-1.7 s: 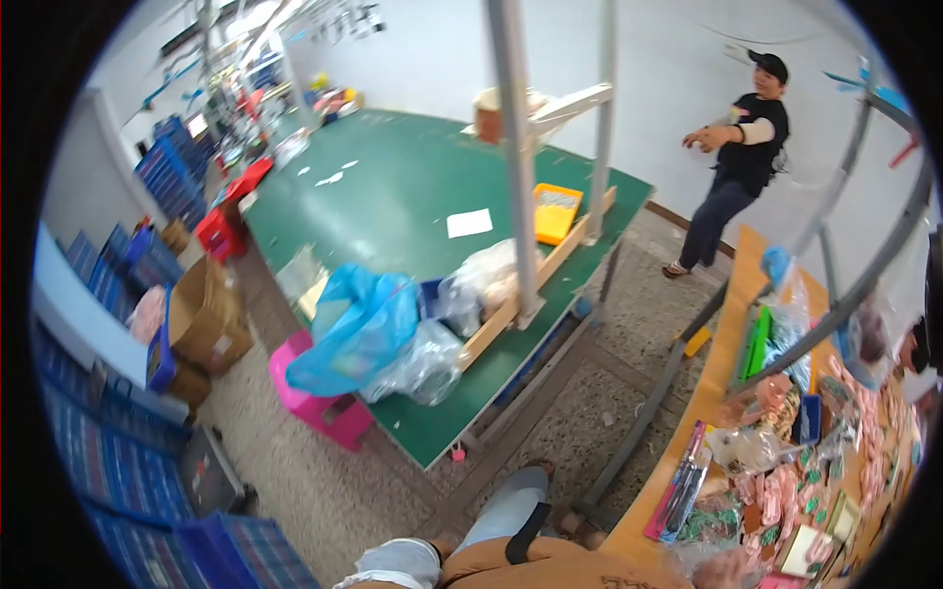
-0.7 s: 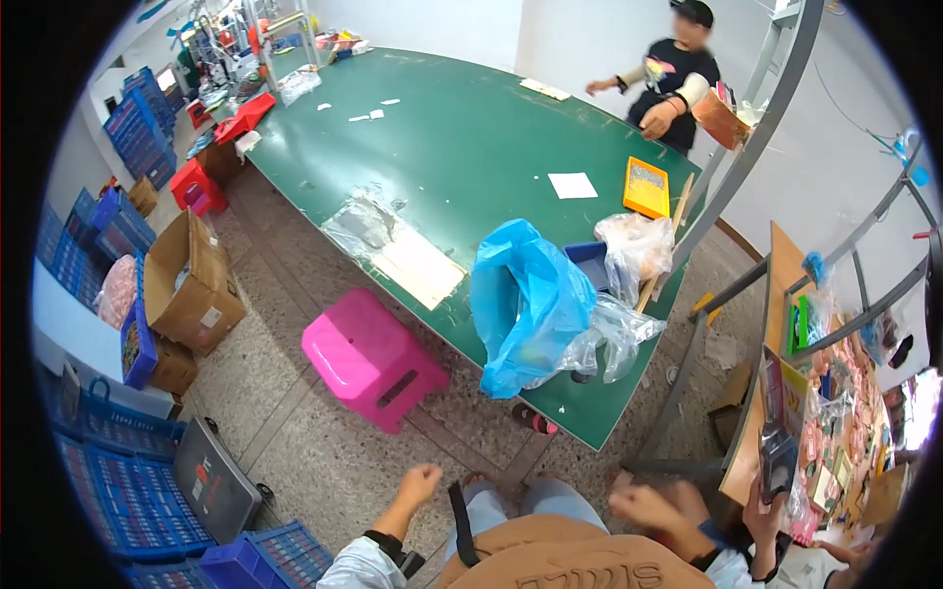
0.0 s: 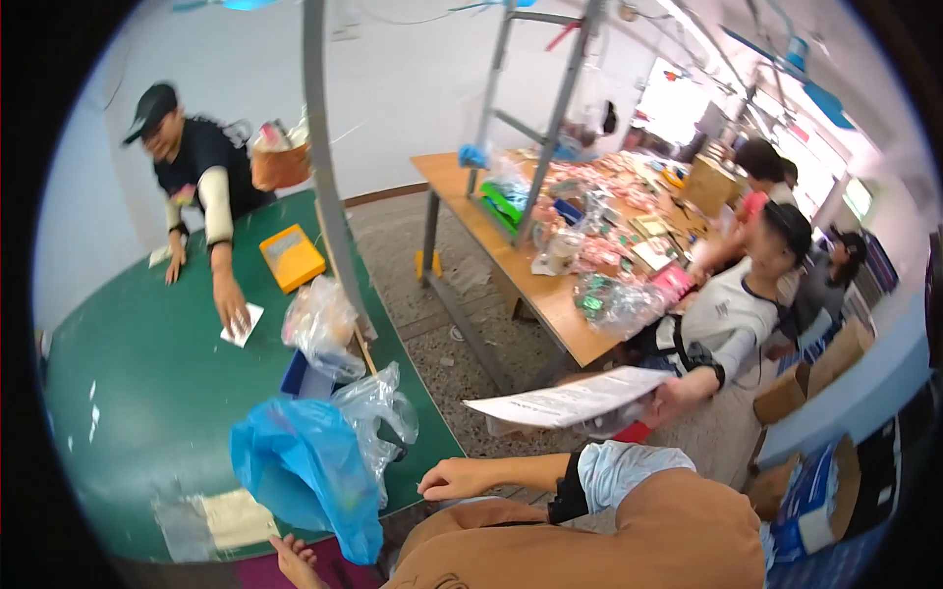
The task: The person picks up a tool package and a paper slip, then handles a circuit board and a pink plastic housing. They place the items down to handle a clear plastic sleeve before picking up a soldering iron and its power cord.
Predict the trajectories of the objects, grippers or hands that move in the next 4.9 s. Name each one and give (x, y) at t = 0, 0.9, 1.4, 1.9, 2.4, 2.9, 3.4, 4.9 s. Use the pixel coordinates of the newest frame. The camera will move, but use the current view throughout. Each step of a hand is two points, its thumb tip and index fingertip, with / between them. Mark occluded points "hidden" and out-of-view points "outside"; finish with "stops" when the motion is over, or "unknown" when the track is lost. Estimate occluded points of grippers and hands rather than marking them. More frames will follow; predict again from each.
tool package (printed card with clear sleeve): (572, 402) (572, 402) (555, 415) (561, 297) (570, 318) (551, 358) (416, 404) (293, 423)
black soldering iron with bundled cord: hidden hidden (586, 418) (588, 345) (606, 365) (581, 391) (445, 427) hidden
left hand: (271, 536)/(292, 535) (286, 498)/(288, 503) (297, 501)/(300, 501) (315, 517)/(316, 514) (326, 515)/(331, 516) (327, 516)/(330, 516) (304, 504)/(307, 502) (263, 472)/(305, 447)
right hand: (430, 496)/(425, 492) (486, 544)/(473, 529) (633, 407)/(628, 391) (631, 329)/(620, 341) (647, 343)/(637, 363) (577, 371)/(573, 387) (412, 420)/(404, 432) (299, 493)/(295, 480)

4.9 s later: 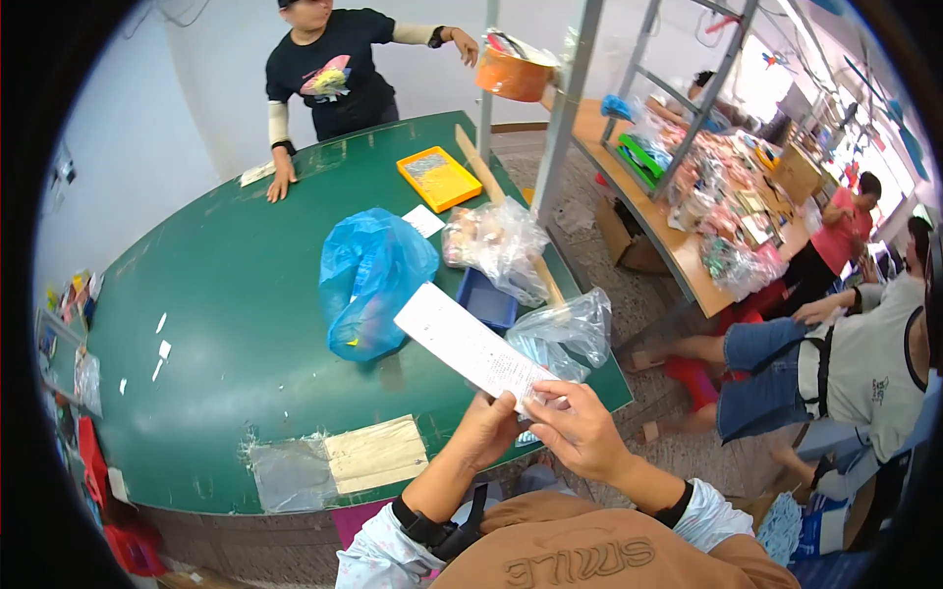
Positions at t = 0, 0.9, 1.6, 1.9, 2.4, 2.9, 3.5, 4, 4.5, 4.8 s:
tool package (printed card with clear sleeve): (474, 348) (632, 381) (655, 344) (654, 306) (647, 308) (660, 289) (703, 295) (717, 311) (711, 337) (712, 356)
left hand: (516, 399)/(533, 370) (647, 426)/(638, 395) (679, 368)/(671, 365) (680, 323)/(672, 324) (666, 309)/(654, 309) (678, 284)/(668, 292) (716, 303)/(709, 297) (728, 323)/(719, 318) (726, 349)/(712, 342) (727, 367)/(709, 358)
right hand: (549, 418)/(545, 404) (662, 430)/(661, 420) (680, 389)/(667, 388) (680, 337)/(673, 338) (665, 292)/(662, 295) (674, 270)/(673, 275) (726, 278)/(721, 278) (741, 284)/(736, 284) (727, 294)/(723, 299) (729, 307)/(724, 314)

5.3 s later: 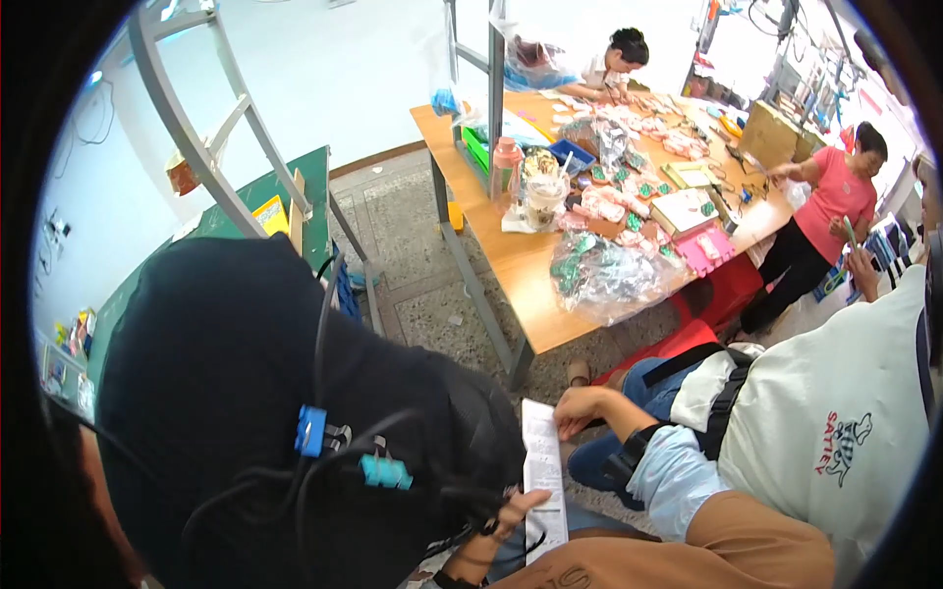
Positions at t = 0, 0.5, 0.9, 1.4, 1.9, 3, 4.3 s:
tool package (printed card with clear sleeve): (544, 479) (548, 492) (518, 504) (477, 431) (410, 292) (380, 125) (469, 71)
left hand: (543, 499)/(539, 480) (561, 511)/(551, 501) (531, 522)/(525, 506) (483, 455)/(500, 438) (405, 294)/(418, 309) (374, 127)/(379, 136) (468, 68)/(470, 76)
right hand: (554, 423)/(556, 431) (538, 440)/(546, 452) (505, 441)/(505, 451) (479, 357)/(482, 370) (432, 238)/(431, 250) (390, 110)/(391, 111) (478, 69)/(482, 72)

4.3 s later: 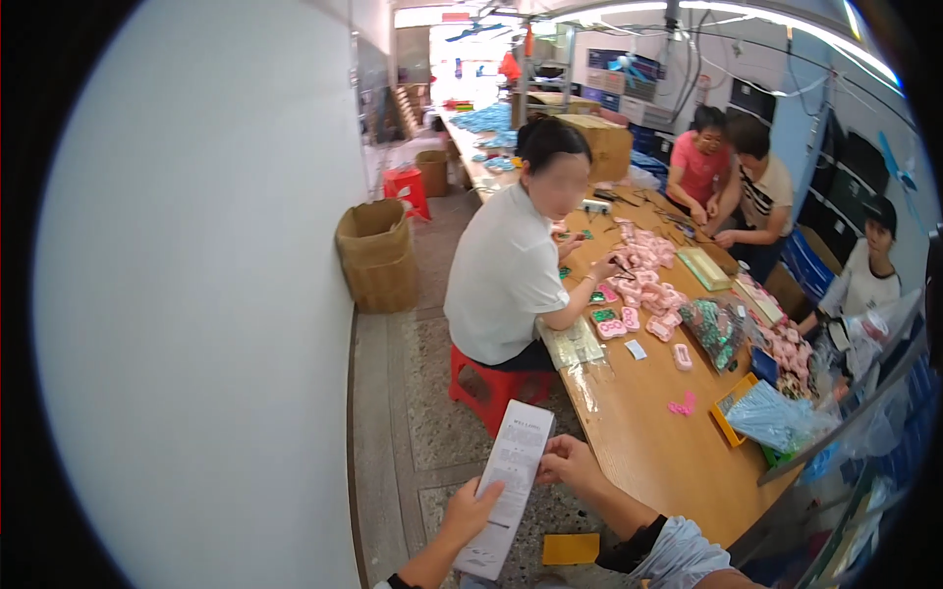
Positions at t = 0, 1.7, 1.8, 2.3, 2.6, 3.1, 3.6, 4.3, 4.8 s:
tool package (printed card with clear sleeve): (505, 487) (608, 355) (611, 354) (618, 332) (621, 336) (637, 336) (601, 353) (604, 368) (602, 367)
black soldering iron with bundled cord: hidden hidden hidden hidden hidden hidden (613, 335) (616, 356) (614, 355)
left hand: (501, 487)/(495, 488) (610, 345)/(606, 355) (614, 343)/(610, 353) (620, 327)/(620, 353) (615, 334)/(617, 331) (619, 359)/(626, 350) (595, 355)/(610, 343) (597, 373)/(611, 362) (596, 373)/(610, 364)
right hand: (542, 462)/(541, 455) (607, 364)/(616, 368) (608, 364)/(618, 368) (619, 349)/(623, 346) (616, 351)/(616, 352) (612, 366)/(613, 364) (611, 365)/(613, 365) (619, 387)/(624, 384) (605, 371)/(610, 386)

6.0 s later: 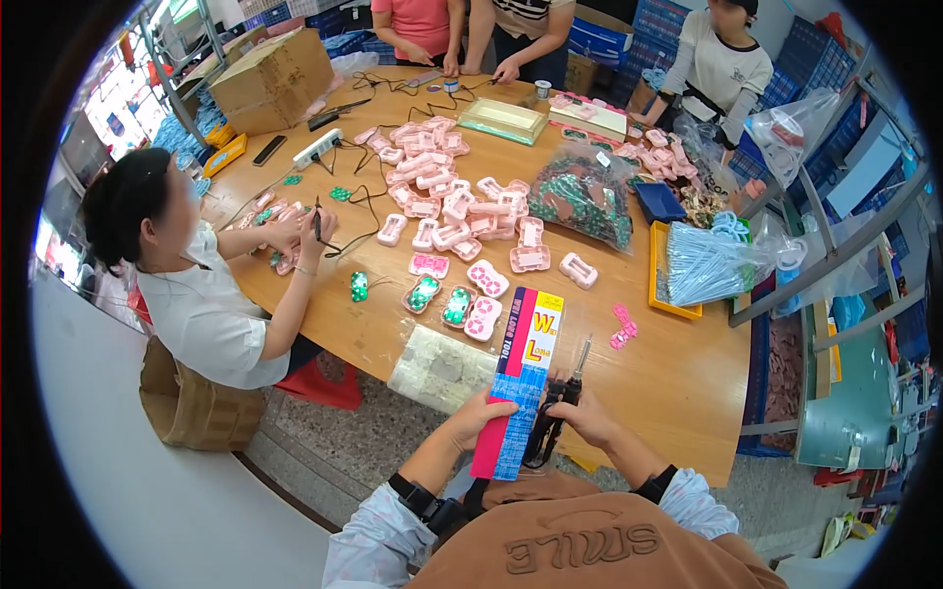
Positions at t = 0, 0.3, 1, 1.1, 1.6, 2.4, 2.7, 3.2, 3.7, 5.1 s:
tool package (printed card with clear sleeve): (519, 383) (508, 384) (447, 397) (437, 394) (415, 301) (450, 268) (440, 264) (454, 254) (487, 302) (564, 345)
black soldering iron with bundled cord: (557, 406) (586, 383) (654, 397) (650, 395) (615, 373) (557, 357) (557, 357) (557, 357) (557, 357) hidden
pink plastic housing with green circuit board: (421, 294) (421, 294) (421, 294) (421, 294) (421, 294) (421, 294) (421, 294) (421, 294) (421, 294) (391, 270)
left hand: (518, 408)/(524, 390) (514, 405)/(515, 387) (455, 413)/(457, 391) (442, 408)/(443, 384) (414, 314)/(423, 304) (445, 282)/(464, 271) (447, 287)/(448, 267) (443, 273)/(452, 264) (434, 320)/(447, 317) (401, 282)/(401, 276)
right hand: (547, 410)/(545, 402) (586, 378)/(581, 360) (651, 381)/(655, 386) (648, 379)/(652, 382) (605, 370)/(615, 367) (477, 300)/(494, 290) (460, 306)/(490, 278) (425, 315)/(471, 274) (474, 347)/(488, 323) (543, 384)/(562, 367)

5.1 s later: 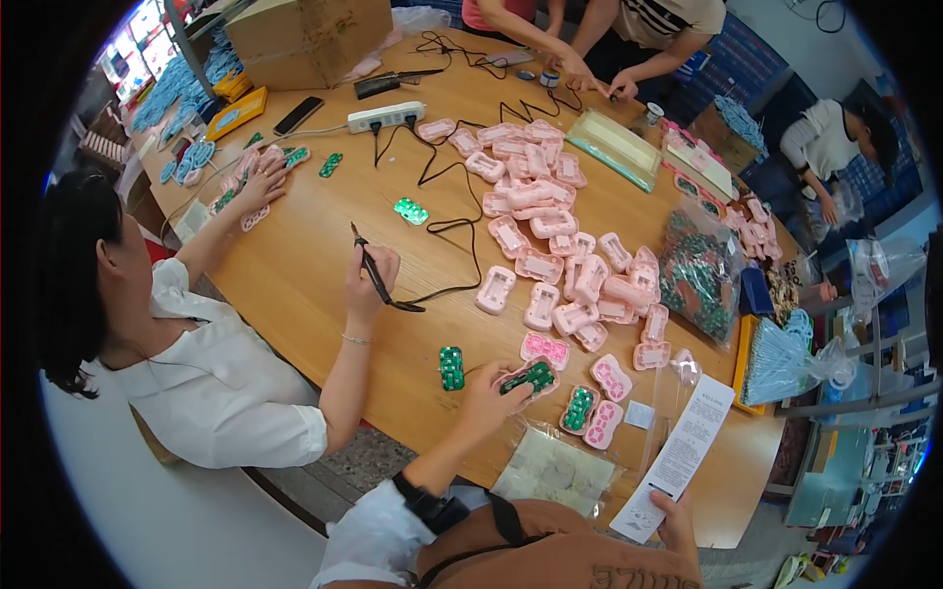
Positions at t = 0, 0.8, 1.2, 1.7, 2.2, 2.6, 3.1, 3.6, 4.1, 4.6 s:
tool package (printed card with clear sleeve): (675, 456) (654, 431) (655, 430) (685, 448) (663, 476) (658, 465) (663, 460) (664, 448) stops
pink plastic housing with green circuit board: (528, 380) (474, 358) (476, 345) (470, 339) (464, 341) (473, 340) (537, 390) (530, 395) (524, 385) (508, 379)
left hand: (529, 387)/(522, 371) (487, 370)/(491, 332) (482, 359)/(485, 317) (468, 353)/(472, 311) (463, 353)/(465, 312) (473, 354)/(472, 311) (534, 399)/(538, 364) (527, 399)/(530, 371) (522, 392)/(518, 366) (513, 386)/(508, 371)
right hand: (654, 495)/(666, 474) (638, 475)/(642, 453) (636, 481)/(639, 456) (645, 499)/(651, 449) (636, 505)/(641, 479) (631, 505)/(650, 465) (633, 503)/(653, 458) (622, 522)/(636, 475) (619, 519)/(627, 481) (617, 498)/(620, 448)

